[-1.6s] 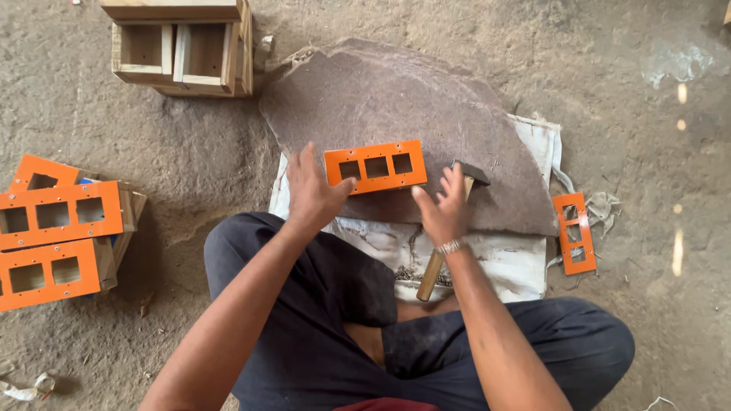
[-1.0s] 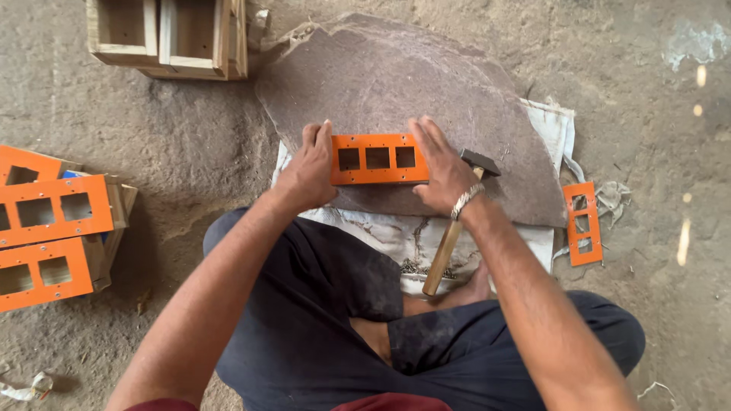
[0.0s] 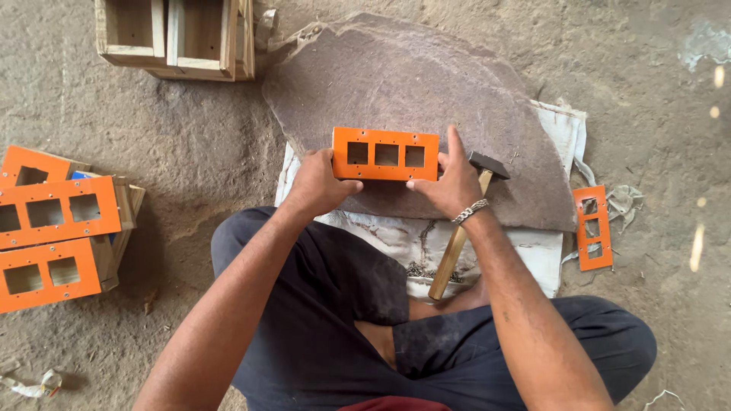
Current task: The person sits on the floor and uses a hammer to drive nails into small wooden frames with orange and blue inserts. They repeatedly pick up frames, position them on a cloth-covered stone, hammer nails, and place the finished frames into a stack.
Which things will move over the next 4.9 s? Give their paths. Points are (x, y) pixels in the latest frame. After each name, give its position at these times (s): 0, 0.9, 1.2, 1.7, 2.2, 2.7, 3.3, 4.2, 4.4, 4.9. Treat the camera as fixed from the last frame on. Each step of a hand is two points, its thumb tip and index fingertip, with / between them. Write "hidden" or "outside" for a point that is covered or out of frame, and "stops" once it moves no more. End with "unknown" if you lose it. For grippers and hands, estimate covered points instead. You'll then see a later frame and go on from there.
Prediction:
hammer with wooden handle: (469, 213) (479, 214) (487, 217) (485, 217) (482, 218) (483, 214) (455, 196) (450, 174) (450, 177) (465, 166)
left hand: (359, 186)/(344, 169) (395, 263)/(401, 255) (409, 267)/(409, 265) (422, 245)/(426, 236) (400, 135)/(402, 129) (404, 141)/(405, 138) (404, 137)/(406, 127) (404, 140)/(395, 108) (404, 139)/(395, 107) (394, 141)/(389, 102)
right hand: (408, 185)/(457, 122) (463, 252)/(496, 225) (479, 251)/(491, 228) (470, 245)/(476, 221) (463, 252)/(472, 225) (477, 238)/(466, 228) (445, 255)/(470, 214) (442, 231)/(461, 191) (440, 233)/(461, 191) (455, 229)/(477, 187)

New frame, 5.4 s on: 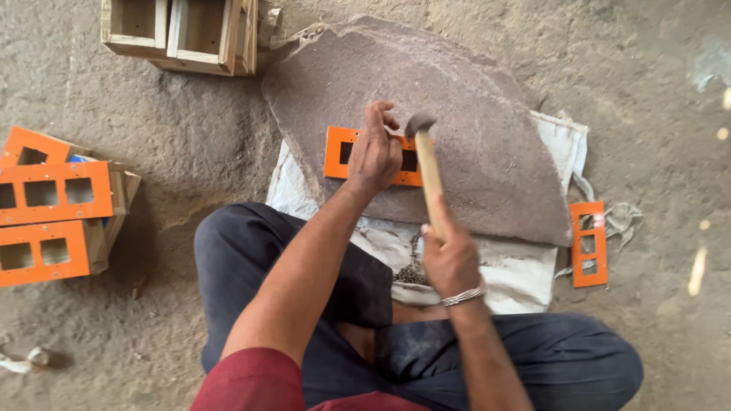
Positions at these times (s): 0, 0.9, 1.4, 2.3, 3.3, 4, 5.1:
hammer with wooden handle: (429, 174) (484, 234) (483, 228) (478, 230) (487, 234) (413, 187) (623, 144)
left hand: (386, 137)/(385, 101) (325, 185)/(349, 108) (330, 180)/(356, 105) (411, 273)/(406, 266) (362, 131)/(367, 130) (368, 130)/(374, 118) (360, 134)/(347, 93)
right hand: (426, 226)/(443, 190) (465, 256)/(494, 227) (469, 246)/(490, 220) (463, 248)/(486, 224) (468, 256)/(500, 227) (409, 248)/(424, 204) (495, 230)/(533, 193)

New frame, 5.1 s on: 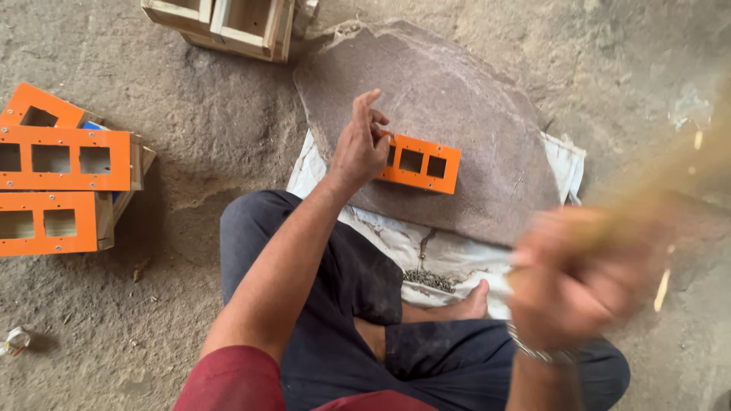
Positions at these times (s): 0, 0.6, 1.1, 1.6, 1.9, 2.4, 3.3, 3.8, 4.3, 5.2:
hammer with wooden handle: (674, 171) (485, 210) (475, 234) (473, 233) (467, 230) (455, 227) (456, 232) (456, 235) (465, 209) (452, 199)
wooden box with orange faceplate: (412, 162) (412, 162) (386, 134) (393, 155) (399, 161) stops
left hand: (381, 135)/(376, 94) (379, 136)/(385, 103) (409, 189)/(375, 139) (378, 167)/(396, 132) (407, 255)/(414, 242) (413, 276)/(410, 270) (407, 148)/(406, 151) (420, 148)/(422, 145) (424, 150)/(428, 148) (421, 150)/(419, 115)
right hand: (534, 239)/(585, 207) (459, 260)/(492, 227) (451, 259)/(482, 233) (450, 254)/(482, 229) (444, 258)/(476, 230) (437, 255)/(467, 225) (436, 258)/(465, 227) (436, 264)/(466, 236) (445, 259)/(473, 224) (438, 248)/(461, 211)

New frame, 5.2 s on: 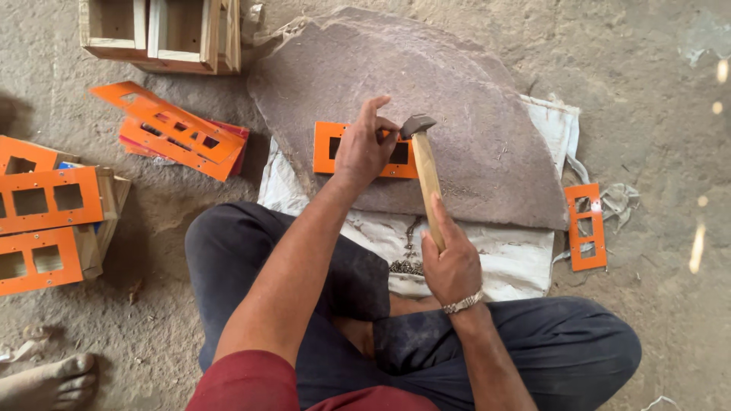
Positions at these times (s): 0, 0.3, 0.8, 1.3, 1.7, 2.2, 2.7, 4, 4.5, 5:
hammer with wooden handle: (428, 180) (429, 177) (430, 179) (648, 311) (458, 183) (468, 202) (464, 209) (411, 188) (391, 166) (394, 157)
left hand: (396, 134)/(386, 98) (396, 134)/(383, 96) (394, 136)/(383, 92) (374, 124)/(358, 86) (389, 124)/(386, 90) (410, 262)/(409, 262) (415, 247)/(405, 242) (351, 128)/(354, 123) (350, 124)/(338, 97) (347, 126)/(331, 98)
right hand: (422, 233)/(439, 191) (424, 233)/(441, 195) (423, 230)/(439, 189) (462, 250)/(487, 216) (448, 240)/(475, 207) (450, 229)/(476, 197) (444, 233)/(474, 201) (408, 243)/(428, 202) (393, 222)/(405, 178) (395, 216)/(407, 173)

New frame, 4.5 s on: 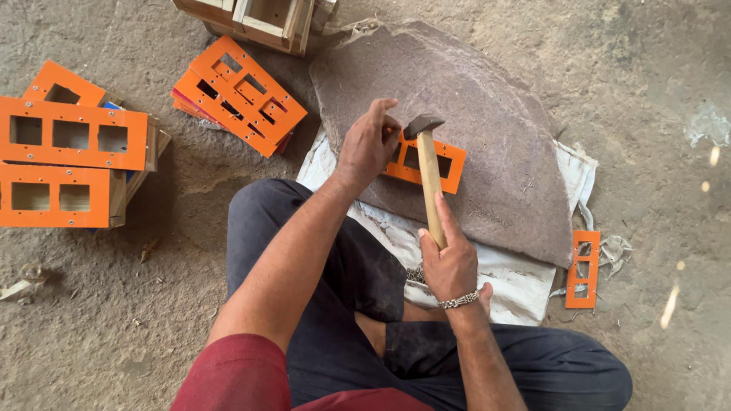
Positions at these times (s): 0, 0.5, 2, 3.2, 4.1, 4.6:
hammer with wooden handle: (431, 179) (437, 171) (485, 234) (458, 224) (476, 228) (474, 236)
wooden box with orange faceplate: (416, 159) (416, 159) (409, 146) hidden (34, 161) (34, 161)
open wooden box frame: hidden hidden hidden outside (382, 156) (395, 158)
left hand: (397, 131)/(394, 103) (394, 132)/(387, 102) (414, 165)/(432, 119) (304, 18)/outside (391, 155)/(390, 156) (384, 156)/(386, 140)
right hand: (421, 232)/(442, 193) (424, 226)/(447, 189) (460, 257)/(495, 230) (427, 258)/(453, 237) (442, 251)/(473, 229) (447, 257)/(478, 230)

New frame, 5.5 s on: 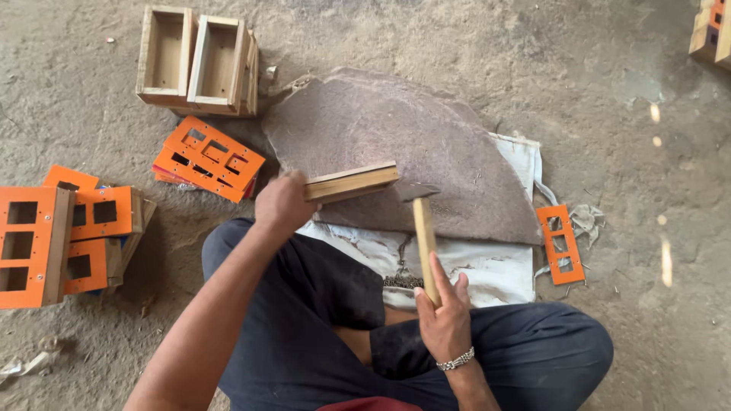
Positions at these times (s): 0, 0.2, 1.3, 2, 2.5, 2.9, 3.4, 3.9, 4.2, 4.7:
hammer with wooden handle: (426, 242) (394, 216) (433, 218) stops
open wooden box frame: (347, 184) (375, 179) (367, 179) (367, 179) (367, 179) (361, 190) (363, 197) (363, 179) stops
orange three-hole faceplate: (216, 151) (216, 151) (216, 149) (336, 181) (346, 179) (362, 193) (362, 193) (363, 176) stops
left hand: (322, 203)/(306, 189) (348, 200)/(334, 181) (259, 180)/(240, 171) (375, 192)/(370, 195) (312, 183)/(300, 170) (323, 193)/(317, 184) (320, 217)/(324, 158) (331, 205)/(304, 148) (339, 207)/(326, 192) (336, 202)/(314, 180)
right hand: (416, 286)/(433, 248) (400, 283)/(411, 245) (421, 237)/(445, 215) (418, 241)/(442, 223) (407, 203)/(432, 167) (387, 228)/(421, 188) (406, 220)/(392, 163) (394, 207)/(409, 144) (383, 206)/(426, 158) (410, 231)/(456, 192)

